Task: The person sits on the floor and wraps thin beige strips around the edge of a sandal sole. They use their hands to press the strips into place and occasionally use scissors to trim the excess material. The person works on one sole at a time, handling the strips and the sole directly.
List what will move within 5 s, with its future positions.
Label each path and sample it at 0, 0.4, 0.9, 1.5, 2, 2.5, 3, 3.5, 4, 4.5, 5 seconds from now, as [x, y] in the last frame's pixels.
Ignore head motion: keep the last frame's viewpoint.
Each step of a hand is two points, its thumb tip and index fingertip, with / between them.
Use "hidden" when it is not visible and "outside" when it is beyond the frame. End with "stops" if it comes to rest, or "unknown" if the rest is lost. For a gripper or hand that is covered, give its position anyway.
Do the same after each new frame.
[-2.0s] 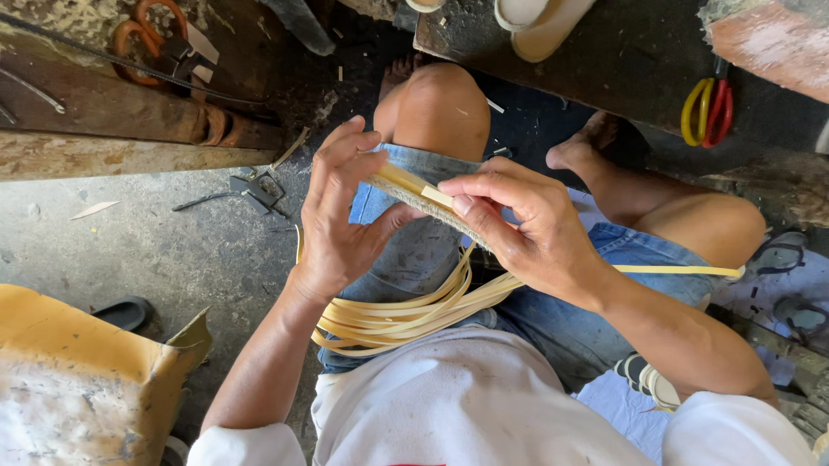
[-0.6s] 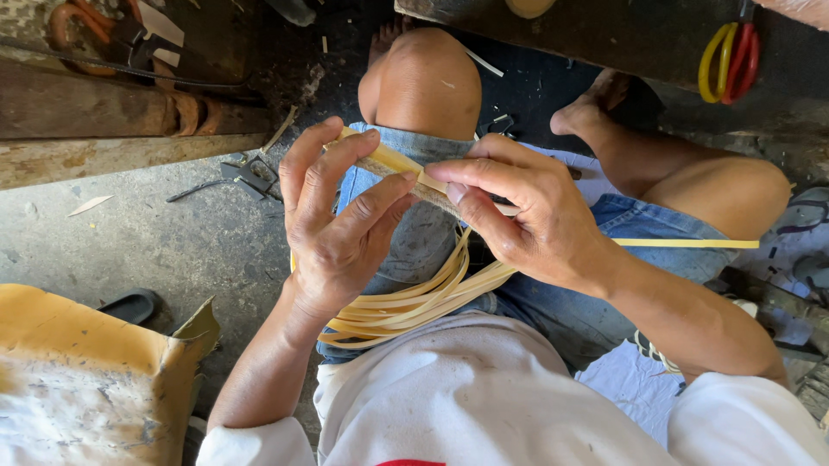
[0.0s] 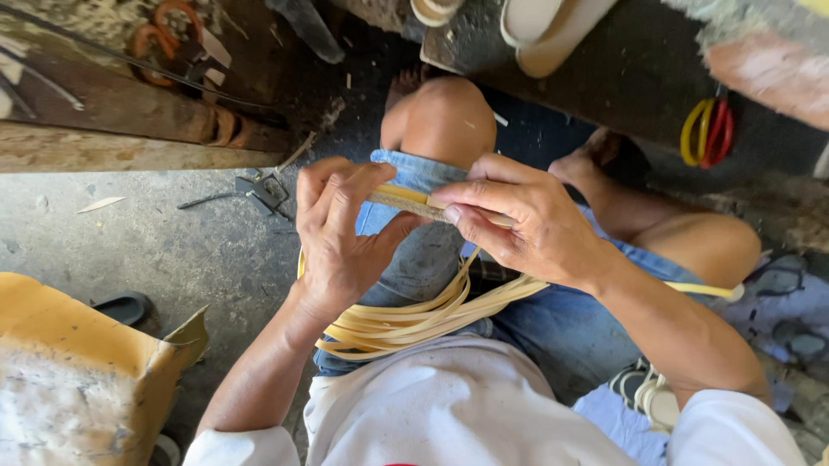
beige sandal sole with woven edge: [427, 207] [426, 202] [439, 208] [439, 214] [439, 219] [431, 218] [404, 225] [424, 226] [431, 227] [442, 232] [445, 233]
thin beige edging strip: [492, 215] [485, 208] [501, 209] [495, 220] [488, 224] [485, 222] [470, 227] [476, 230] [486, 235] [490, 239] [492, 242]
left hand: [426, 209]/[387, 170] [423, 204]/[423, 194] [421, 207]/[429, 207] [422, 214]/[429, 213] [429, 223]/[431, 219] [432, 224]/[408, 195] [408, 232]/[400, 225] [417, 233]/[415, 232] [411, 233]/[419, 235] [424, 247]/[437, 242] [415, 248]/[440, 237]
right hand: [460, 210]/[432, 199] [450, 207]/[426, 193] [464, 205]/[436, 197] [463, 216]/[440, 209] [473, 225]/[444, 218] [457, 224]/[435, 214] [418, 249]/[405, 217] [463, 231]/[435, 218] [459, 234]/[436, 222] [473, 238]/[457, 230] [470, 243]/[456, 234]

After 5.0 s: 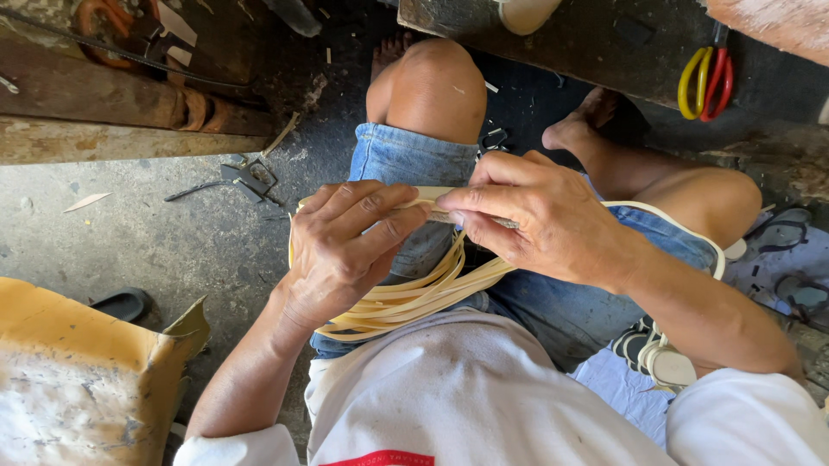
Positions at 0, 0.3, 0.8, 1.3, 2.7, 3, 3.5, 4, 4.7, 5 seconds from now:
beige sandal sole with woven edge: [430, 205] [425, 203] [382, 194] [391, 195] [383, 210] [372, 212] [374, 210] [355, 209] [351, 232] [349, 228]
thin beige edging strip: [479, 211] [469, 212] [455, 213] [450, 213] [450, 214] [432, 217] [430, 218] [405, 212] [427, 244] [404, 231]
left hand: [399, 222]/[425, 209] [390, 215]/[419, 201] [378, 228]/[395, 190] [400, 215]/[394, 198] [386, 229]/[394, 219] [372, 230]/[381, 219] [370, 237]/[389, 211] [343, 241]/[375, 215] [373, 246]/[366, 218] [376, 242]/[376, 218]
right hand: [457, 214]/[442, 205] [446, 215]/[435, 194] [435, 220]/[419, 193] [435, 213]/[414, 193] [443, 220]/[420, 199] [434, 228]/[408, 207] [429, 223]/[409, 204] [407, 214]/[392, 214] [410, 262]/[412, 226] [413, 230]/[401, 212]

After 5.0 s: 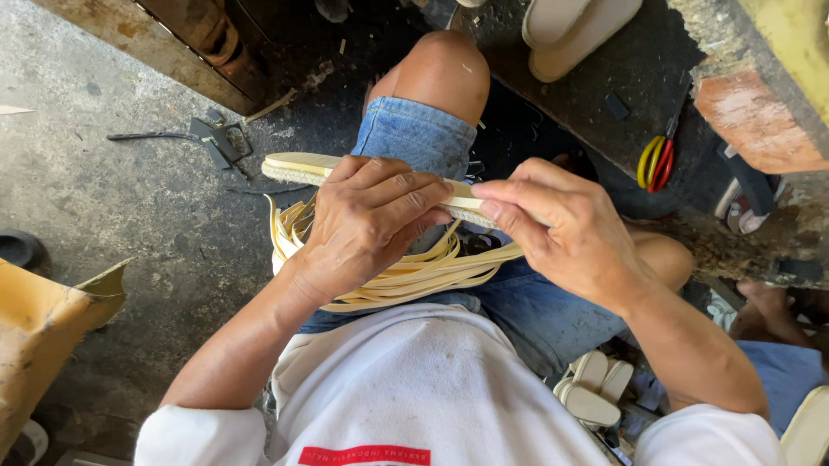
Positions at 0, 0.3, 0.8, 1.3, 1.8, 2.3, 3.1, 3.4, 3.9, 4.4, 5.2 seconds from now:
beige sandal sole with woven edge: [421, 193] [419, 190] [437, 158] [644, 161] [774, 151] [618, 162] [611, 187] [610, 188] [609, 187] [614, 194] [620, 196]
thin beige edging strip: [477, 206] [473, 205] [525, 200] [671, 227] [751, 292] [648, 240] [633, 256] [630, 256] [632, 265] [640, 264] [645, 260]
left hand: [448, 210]/[453, 188] [450, 207]/[453, 181] [472, 190]/[493, 174] [634, 242]/[652, 237] [710, 248]/[794, 163] [615, 245]/[643, 195] [597, 278]/[621, 245] [595, 281]/[618, 244] [607, 277]/[630, 253] [626, 272]/[650, 249] [637, 264]/[640, 245]
right hand: [486, 206]/[473, 189] [489, 211]/[475, 196] [509, 207]/[516, 183] [667, 246]/[695, 230] [661, 293]/[685, 190] [745, 358]/[795, 330] [668, 276]/[658, 245] [661, 276]/[649, 250] [649, 282]/[636, 263] [648, 286]/[643, 259] [649, 286]/[646, 261]

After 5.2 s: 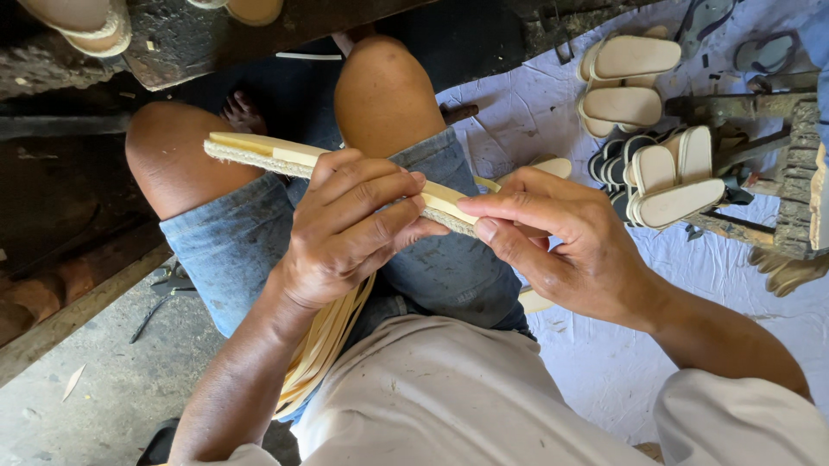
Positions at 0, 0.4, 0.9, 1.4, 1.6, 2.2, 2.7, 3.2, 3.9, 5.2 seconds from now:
beige sandal sole with woven edge: [356, 175] [358, 177] [352, 184] [356, 179] [362, 179] [370, 176] [363, 174] [348, 152] [340, 167] [402, 246]
thin beige edging strip: [451, 210] [451, 211] [451, 195] [465, 227] [459, 224] [461, 219] [447, 208] [401, 189] [388, 194] [413, 241]
left hand: [442, 228]/[423, 209] [440, 230]/[428, 212] [419, 208]/[418, 190] [444, 241]/[443, 190] [445, 238]/[451, 204] [446, 234]/[448, 203] [422, 221]/[444, 204] [429, 228]/[383, 175] [411, 233]/[364, 179] [417, 267]/[418, 226]
right hand: [482, 229]/[459, 204] [483, 231]/[456, 207] [476, 216]/[474, 203] [468, 253]/[476, 203] [485, 237]/[469, 209] [487, 239]/[463, 214] [459, 241]/[454, 206] [413, 230]/[418, 186] [426, 223]/[401, 190] [456, 249]/[426, 230]

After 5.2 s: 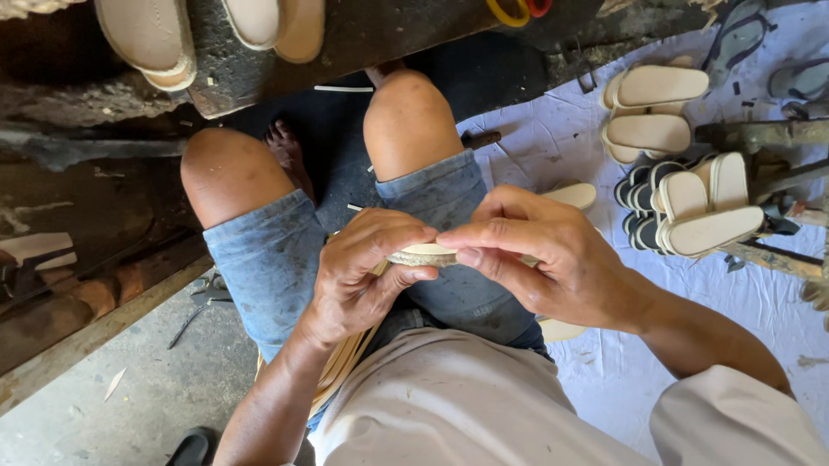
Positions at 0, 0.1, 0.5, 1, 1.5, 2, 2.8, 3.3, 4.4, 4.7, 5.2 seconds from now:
beige sandal sole with woven edge: [417, 252] [423, 251] [421, 245] [377, 245] [362, 235] [357, 241] [366, 288] [352, 278] [299, 262] [294, 265] [312, 264]
thin beige edging strip: [427, 249] [428, 247] [424, 241] [390, 247] [375, 232] [370, 238] [369, 282] [355, 275] [313, 266] [299, 268] [312, 266]
left hand: [431, 273]/[433, 236] [431, 270]/[433, 234] [409, 263]/[415, 244] [422, 290]/[367, 236] [401, 263]/[351, 218] [398, 274]/[345, 222] [351, 303]/[358, 264] [326, 301]/[339, 268] [295, 293]/[285, 258] [294, 288]/[283, 257] [303, 287]/[298, 257]
right hand: [466, 256]/[439, 238] [467, 254]/[438, 237] [440, 275]/[427, 236] [384, 271]/[387, 231] [394, 251]/[378, 223] [389, 258]/[375, 236] [394, 309]/[372, 275] [383, 284]/[363, 259] [299, 283]/[269, 270] [313, 273]/[292, 259] [325, 270]/[303, 260]

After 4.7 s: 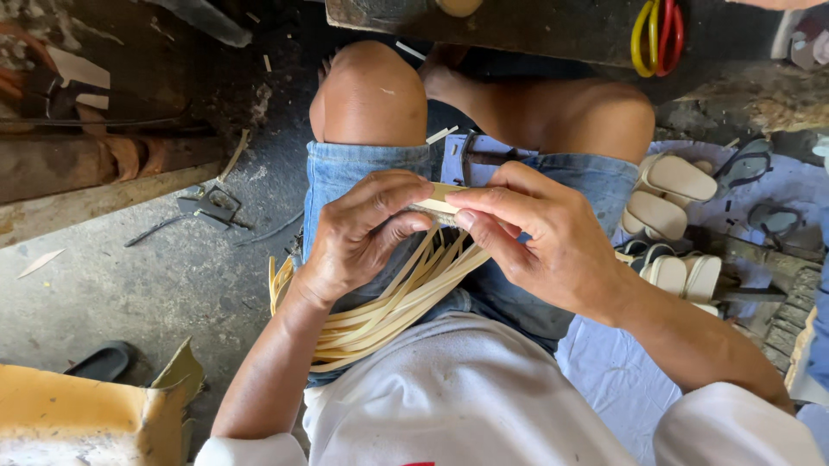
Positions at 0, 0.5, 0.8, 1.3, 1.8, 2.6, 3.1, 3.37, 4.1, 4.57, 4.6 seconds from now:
beige sandal sole with woven edge: [443, 203] [454, 209] [458, 217] [465, 216] [476, 221] [466, 214] [460, 214] [461, 215] [492, 221] stops
thin beige edging strip: [447, 208] [454, 211] [461, 223] [459, 220] [462, 227] [461, 216] [456, 216] [453, 217] [478, 230] stops
left hand: [427, 226]/[429, 191] [432, 229]/[435, 198] [421, 232]/[425, 218] [430, 235]/[427, 215] [442, 246]/[433, 212] [433, 232]/[437, 218] [449, 239]/[443, 208] [446, 238]/[449, 211] [469, 251]/[471, 233] [467, 241]/[470, 233] [467, 242]/[470, 233]
right hand: [466, 218]/[447, 196] [471, 220]/[451, 202] [451, 230]/[433, 211] [479, 222]/[460, 209] [487, 238]/[469, 218] [497, 221]/[464, 208] [488, 217]/[459, 205] [486, 224]/[454, 216] [494, 239]/[474, 227] [513, 231]/[489, 221] [512, 233]/[488, 222]

